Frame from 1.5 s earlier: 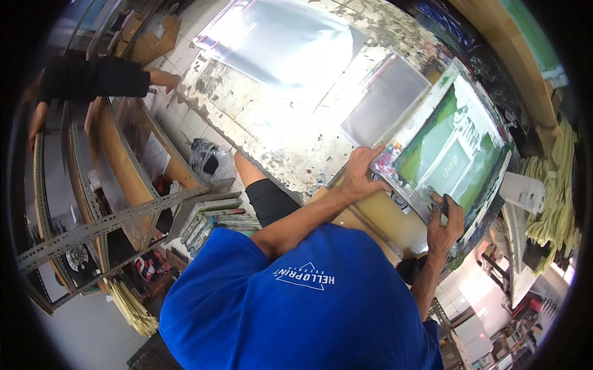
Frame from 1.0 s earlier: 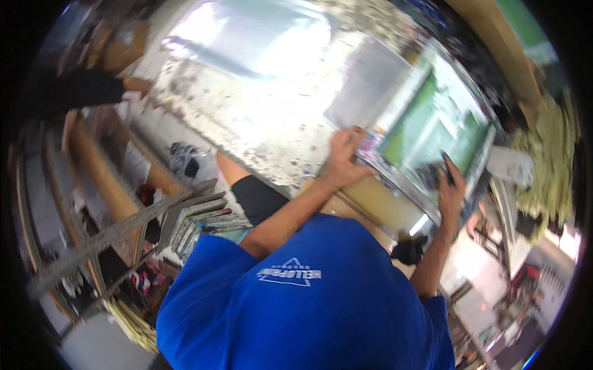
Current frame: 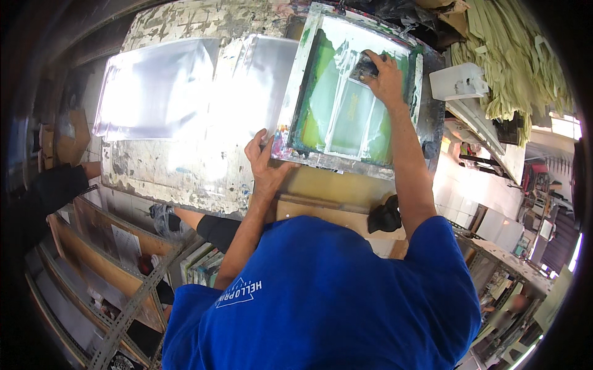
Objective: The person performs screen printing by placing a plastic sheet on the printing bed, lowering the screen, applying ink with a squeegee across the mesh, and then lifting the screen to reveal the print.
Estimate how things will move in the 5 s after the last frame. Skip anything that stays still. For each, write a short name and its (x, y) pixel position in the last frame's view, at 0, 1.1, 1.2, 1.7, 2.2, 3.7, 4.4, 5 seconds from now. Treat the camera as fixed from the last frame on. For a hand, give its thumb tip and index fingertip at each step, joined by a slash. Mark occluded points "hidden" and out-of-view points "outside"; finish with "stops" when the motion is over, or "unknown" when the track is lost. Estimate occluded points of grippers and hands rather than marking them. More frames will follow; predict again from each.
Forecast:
screen printing frame with green mesh: (354, 95) (418, 39) (412, 35) (416, 31) (398, 14) (400, 20) (404, 21) (401, 30)
clear plastic sheet: (267, 88) (267, 88) (267, 88) (309, 100) (310, 101) (307, 100) (274, 92) (143, 124)
left hand: (298, 165)/(276, 135) (255, 117)/(242, 107) (254, 133)/(240, 124) (250, 141)/(238, 131) (253, 140)/(237, 129) (255, 137)/(249, 133) (178, 115)/(176, 108) (114, 182)/(116, 183)
right hand: (365, 75)/(367, 50) (450, 16)/(455, 1) (445, 7)/(450, 2) (451, 2)/(456, 3) (451, 5)/(456, 8) (449, 1)/(453, 9) (452, 5)/(455, 10) (452, 7)/(452, 8)

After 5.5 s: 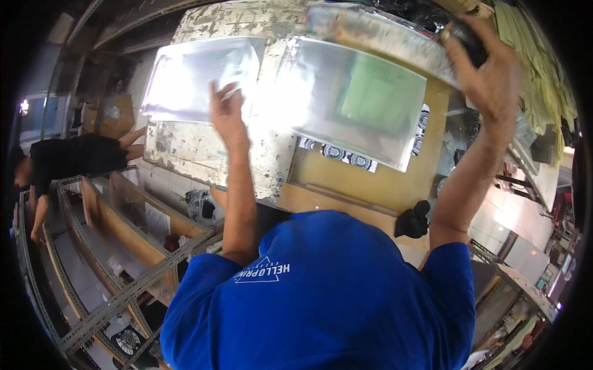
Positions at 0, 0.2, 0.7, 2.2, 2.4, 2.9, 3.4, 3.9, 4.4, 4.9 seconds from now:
screen printing frame with green mesh: (389, 39) (395, 76) (389, 99) (403, 78) (415, 55) (417, 31) (416, 31) (415, 30) (412, 26) (403, 20)
small black squeegee: (465, 42) (425, 108) (377, 139) (420, 113) (457, 46) hidden hidden hidden hidden (480, 28)
clear plastic sheet: (350, 100) (350, 100) (350, 100) (350, 100) (350, 100) (346, 100) (348, 100) (349, 99) (340, 93) (214, 130)
left hand: (237, 94)/(215, 82) (348, 126)/(308, 74) (333, 158)/(310, 127) (326, 114)/(296, 87) (300, 102)/(288, 81) (292, 132)/(273, 122) (291, 130)/(272, 118) (293, 125)/(289, 121) (265, 91)/(261, 81) (175, 134)/(172, 130)
right hand: (448, 38)/(457, 16) (417, 107)/(424, 86) (377, 150)/(378, 116) (407, 110)/(422, 87) (435, 49)/(448, 27) (449, 13)/outside (445, 11)/(453, 2) (445, 11)/(453, 7) (446, 10)/outside (445, 7)/outside

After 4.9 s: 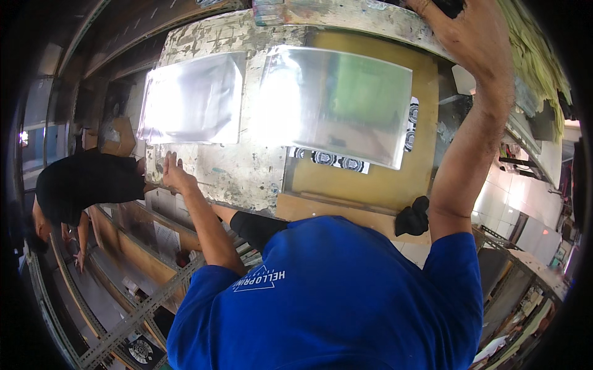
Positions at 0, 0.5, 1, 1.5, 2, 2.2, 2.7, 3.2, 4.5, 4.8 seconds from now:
screen printing frame with green mesh: (361, 16) (381, 29) (282, 17) (362, 23) (437, 45) (373, 50) (377, 99) (373, 100) (382, 56) (390, 25)
small black squeegee: (448, 6) hidden hidden hidden hidden (448, 38) (379, 128) (373, 106) (422, 35) hidden
clear plastic sheet: (208, 148) (211, 132) hidden hidden hidden hidden (196, 154) (196, 154) hidden hidden
left hand: (172, 155)/(168, 152) (173, 143)/(163, 145) (300, 131)/(302, 118) (280, 148)/(273, 144) (297, 156)/(289, 147) (294, 130)/(278, 119) (322, 159)/(300, 131) (324, 164)/(297, 139) (273, 121)/(256, 107) (272, 139)/(264, 134)

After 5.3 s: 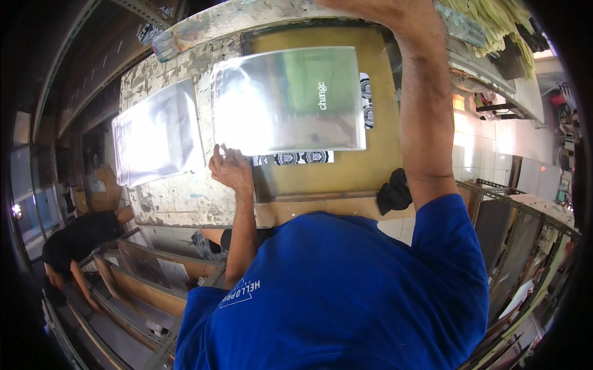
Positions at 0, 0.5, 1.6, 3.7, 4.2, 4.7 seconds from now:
screen printing frame with green mesh: (287, 13) (270, 12) outside hidden hidden outside
clear plastic sheet: (288, 101) (271, 106) (179, 169) hidden hidden hidden
left hand: (237, 153)/(228, 149) (193, 135)/(192, 131) (145, 162)/(140, 164) (270, 59)/(269, 52) (273, 59)/(272, 52) (274, 59)/(275, 52)

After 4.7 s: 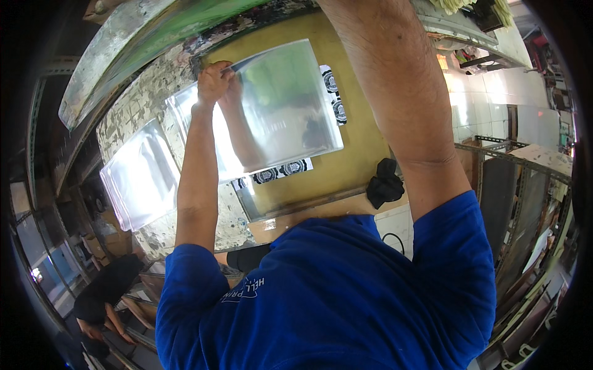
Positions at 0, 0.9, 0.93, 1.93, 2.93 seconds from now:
screen printing frame with green mesh: (153, 37) (269, 93) (274, 94) (281, 87) (171, 63)
small black squeegee: hidden (277, 126) (281, 125) (272, 43) outside
left hand: (231, 73)/(231, 65) (244, 177)/(218, 163) (250, 178)/(223, 163) (270, 180)/(238, 167) (223, 172)/(212, 171)
right hand: outside (278, 130)/(263, 108) (284, 130)/(270, 108) (277, 51)/(262, 39) (181, 18)/outside

